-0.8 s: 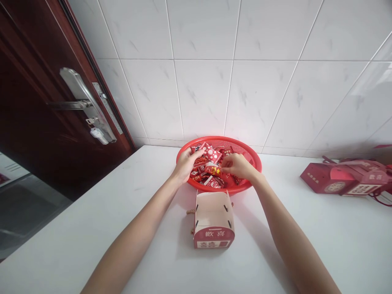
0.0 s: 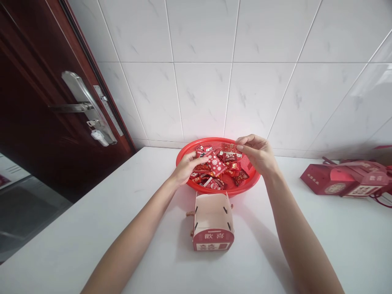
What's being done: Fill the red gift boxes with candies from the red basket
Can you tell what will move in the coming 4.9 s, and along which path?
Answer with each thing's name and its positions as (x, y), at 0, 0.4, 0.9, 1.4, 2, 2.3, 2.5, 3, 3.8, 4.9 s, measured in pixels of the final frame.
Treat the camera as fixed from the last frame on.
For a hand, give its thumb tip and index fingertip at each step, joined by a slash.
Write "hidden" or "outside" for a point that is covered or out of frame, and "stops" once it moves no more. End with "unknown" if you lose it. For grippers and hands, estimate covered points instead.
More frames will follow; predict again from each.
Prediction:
bunch of red wrapped candies with polka-dot packet: (210, 162) (207, 157) (204, 155) (203, 153) (205, 153) (205, 154) (205, 154) (207, 155) (208, 156) (193, 149)
small red and white patterned candy: hidden hidden hidden (217, 149) (220, 148) (219, 149) (233, 144) (224, 154) hidden hidden
left hand: (211, 157)/(209, 158) (211, 154)/(209, 156) (210, 153)/(208, 155) (209, 152)/(208, 152) (207, 150)/(207, 152) (209, 152)/(208, 151) (205, 150)/(203, 149) (205, 150)/(204, 150) (206, 151)/(205, 152) (189, 145)/(187, 145)
right hand: (235, 148)/(240, 145) (218, 162)/(216, 160) (213, 159)/(208, 156) (212, 157)/(218, 154) (215, 155)/(221, 152) (214, 157)/(221, 153) (229, 150)/(232, 148) (228, 162)/(225, 161) (230, 166)/(229, 165) (223, 168)/(224, 166)

